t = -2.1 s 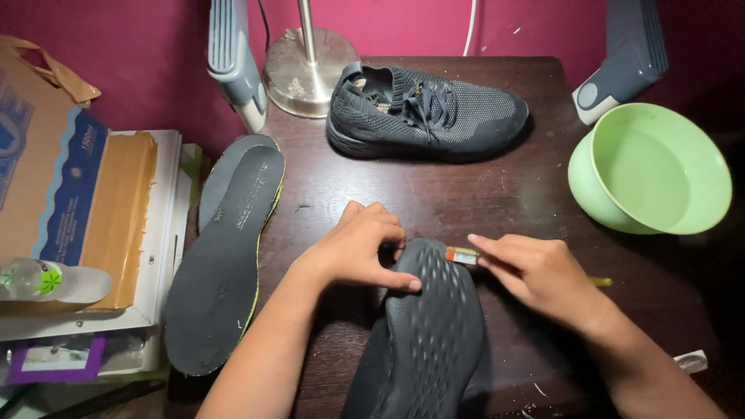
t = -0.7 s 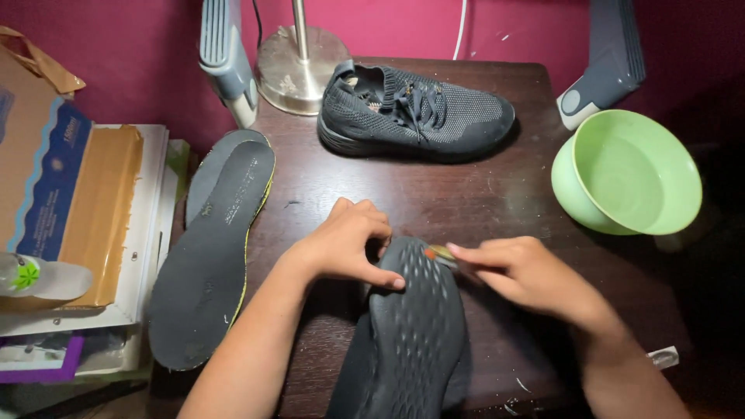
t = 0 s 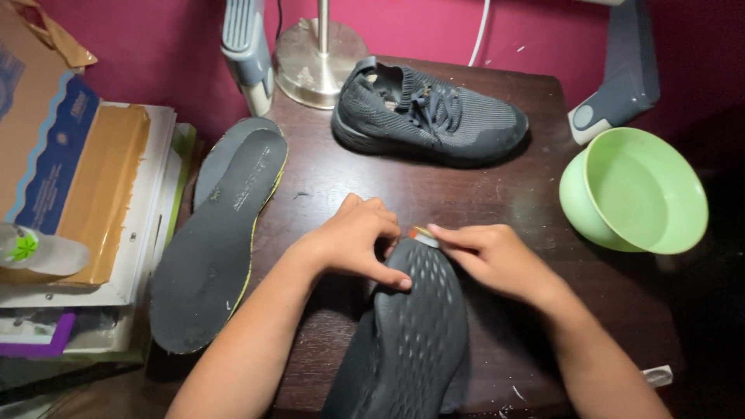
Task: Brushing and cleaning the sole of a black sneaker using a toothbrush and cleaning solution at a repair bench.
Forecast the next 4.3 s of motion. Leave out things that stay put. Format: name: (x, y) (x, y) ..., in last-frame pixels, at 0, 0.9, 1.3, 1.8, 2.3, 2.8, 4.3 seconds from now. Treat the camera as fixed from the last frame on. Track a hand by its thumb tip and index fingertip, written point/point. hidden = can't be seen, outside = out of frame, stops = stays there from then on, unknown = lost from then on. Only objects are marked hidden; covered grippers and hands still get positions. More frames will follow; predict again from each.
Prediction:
yellow toothbrush: (468, 250) (480, 255) (475, 262) (514, 275) (479, 262) (470, 273) (483, 257)
left hand: (412, 288)/(380, 260) (410, 288)/(376, 257) (410, 293)/(377, 260) (407, 296)/(378, 260) (408, 291)/(381, 254) (407, 292)/(380, 255) (411, 310)/(420, 243)
right hand: (448, 249)/(426, 231) (475, 258)/(446, 239) (442, 255)/(412, 237) (477, 270)/(461, 252) (459, 255)/(440, 240) (437, 273)/(408, 252) (445, 269)/(445, 269)

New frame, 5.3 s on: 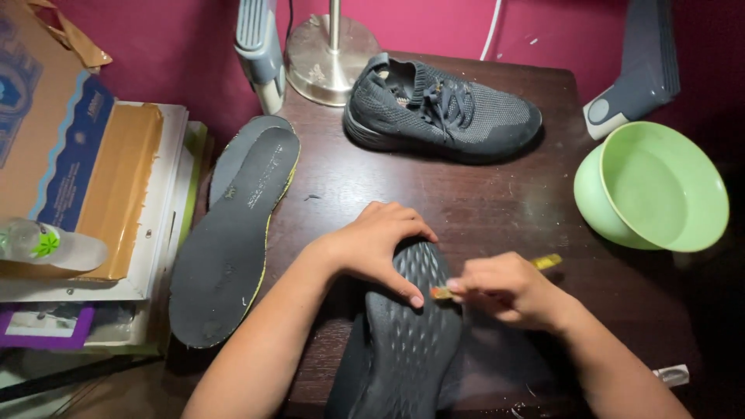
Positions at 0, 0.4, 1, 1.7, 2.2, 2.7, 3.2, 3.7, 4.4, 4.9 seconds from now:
black knit sneaker: (407, 341) (408, 343) (404, 348) (407, 340) (405, 349) (406, 344) (406, 345) (403, 353) (404, 346) (384, 350)
yellow toothbrush: (497, 276) (491, 281) (484, 263) (493, 247) (470, 250) (504, 257) (503, 265) (471, 268) (521, 271) (549, 249)
left hand: (422, 309)/(431, 243) (421, 310)/(434, 234) (421, 311)/(408, 240) (411, 303)/(409, 241) (411, 306)/(405, 245) (413, 307)/(411, 243) (412, 308)/(413, 242) (409, 307)/(412, 241) (399, 307)/(420, 242) (400, 320)/(418, 264)
right hand: (459, 297)/(458, 298) (455, 298)/(452, 301) (426, 258)/(422, 253) (441, 255)/(428, 245) (421, 253)/(412, 248) (461, 263)/(451, 258) (459, 274)/(438, 262) (423, 267)/(406, 262) (481, 288)/(441, 270) (530, 250)/(513, 228)

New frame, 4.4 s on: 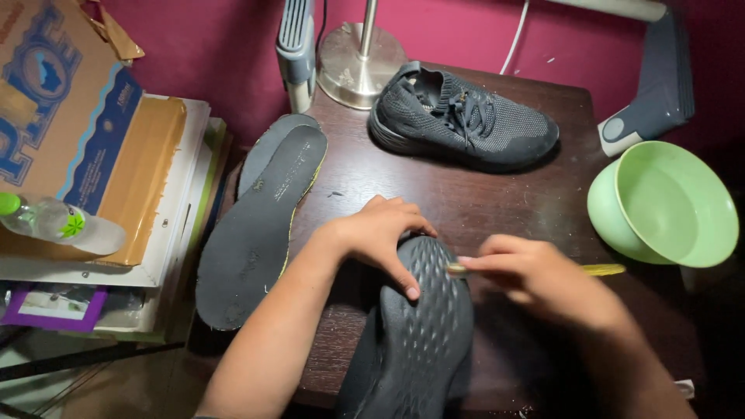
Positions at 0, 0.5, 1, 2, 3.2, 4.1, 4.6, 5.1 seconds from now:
black knit sneaker: (417, 338) (398, 341) (397, 321) (476, 204) (471, 226) (470, 228) (460, 249) (487, 266)
yellow toothbrush: (533, 269) (563, 248) (677, 235) (561, 231) (469, 163) (540, 150) (503, 216) (586, 170)
left hand: (414, 299)/(434, 240) (416, 310)/(431, 260) (407, 209)/(410, 201) (440, 263)/(425, 161) (426, 264)/(428, 169) (416, 274)/(430, 177) (435, 305)/(450, 198) (426, 318)/(450, 213)
right hand: (493, 285)/(456, 265) (543, 249)/(528, 227) (647, 230)/(651, 219) (521, 231)/(516, 210) (423, 231)/(426, 215) (476, 191)/(480, 179) (460, 274)/(461, 265) (507, 204)/(507, 195)

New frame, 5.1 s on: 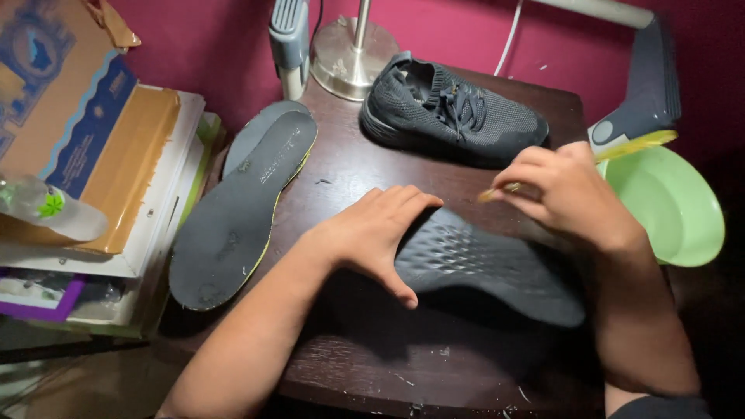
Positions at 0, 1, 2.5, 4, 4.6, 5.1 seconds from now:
black knit sneaker: (475, 258) (448, 255) (452, 263) (440, 259) (444, 257) (454, 261)
yellow toothbrush: (576, 164) (503, 222) (510, 232) (525, 212) (521, 231) (577, 191)
left hand: (411, 309)/(440, 205) (428, 310)/(441, 211) (428, 309)/(454, 215) (422, 296)/(438, 219) stops
right hand: (497, 198)/(497, 189) (460, 279)/(463, 268) (470, 301)/(470, 291) (479, 257)/(472, 252) (482, 296)/(473, 285) (507, 235)/(512, 224)

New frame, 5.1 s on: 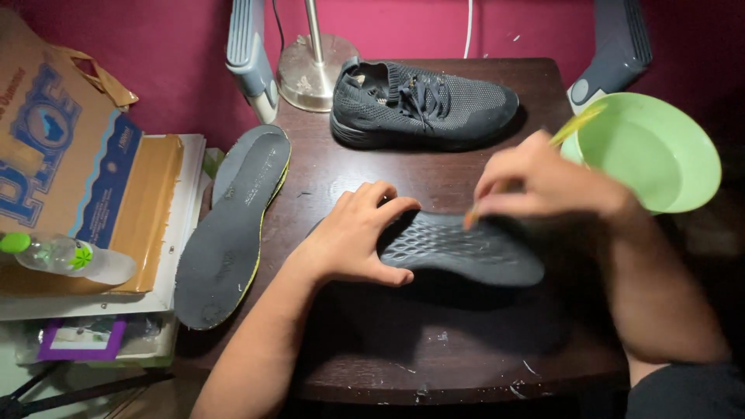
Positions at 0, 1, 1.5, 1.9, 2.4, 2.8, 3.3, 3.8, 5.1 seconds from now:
black knit sneaker: (433, 246) (430, 238) (425, 235) (417, 225) (409, 226) (406, 226) (413, 227) (409, 246) (381, 190)
yellow toothbrush: (536, 157) (503, 214) (528, 167) (528, 152) (502, 174) (470, 198) (513, 149) (707, 105) (719, 123)
left hand: (406, 281)/(415, 206) (398, 276)/(402, 200) (396, 273)/(402, 197) (387, 265)/(389, 191) (389, 264)/(391, 191) (391, 262)/(391, 190) (380, 288)/(389, 190) (368, 254)/(374, 221) (332, 190)/(330, 196)
right hand: (476, 213)/(481, 201) (462, 289)/(462, 282) (477, 215)/(475, 209) (470, 186)/(472, 180) (451, 210)/(455, 202) (435, 240)/(431, 231) (456, 181)/(454, 174) (701, 110)/(696, 83) (718, 134)/(718, 107)

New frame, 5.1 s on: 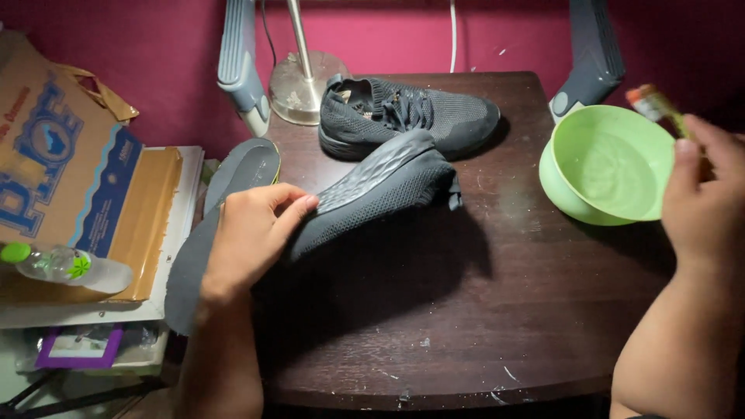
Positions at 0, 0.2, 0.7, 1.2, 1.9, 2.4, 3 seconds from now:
black knit sneaker: (361, 200) (364, 211) (390, 234) (399, 237) (410, 245) stops
yellow toothbrush: (681, 132) (595, 154) (499, 186) (475, 191) (506, 183) (455, 249) (463, 264)
left hand: (312, 200)/(312, 207) (323, 201)/(311, 223) (372, 209)/(371, 191) (392, 230)/(383, 223) (402, 217)/(378, 228) (394, 210)/(382, 227) (393, 211)/(381, 228)
right hand: (681, 142)/(679, 117) (603, 163)/(597, 151) (499, 187)/(488, 176) (478, 194)/(469, 183) (517, 189)/(506, 171) (473, 252)/(444, 236) (486, 271)/(453, 249)

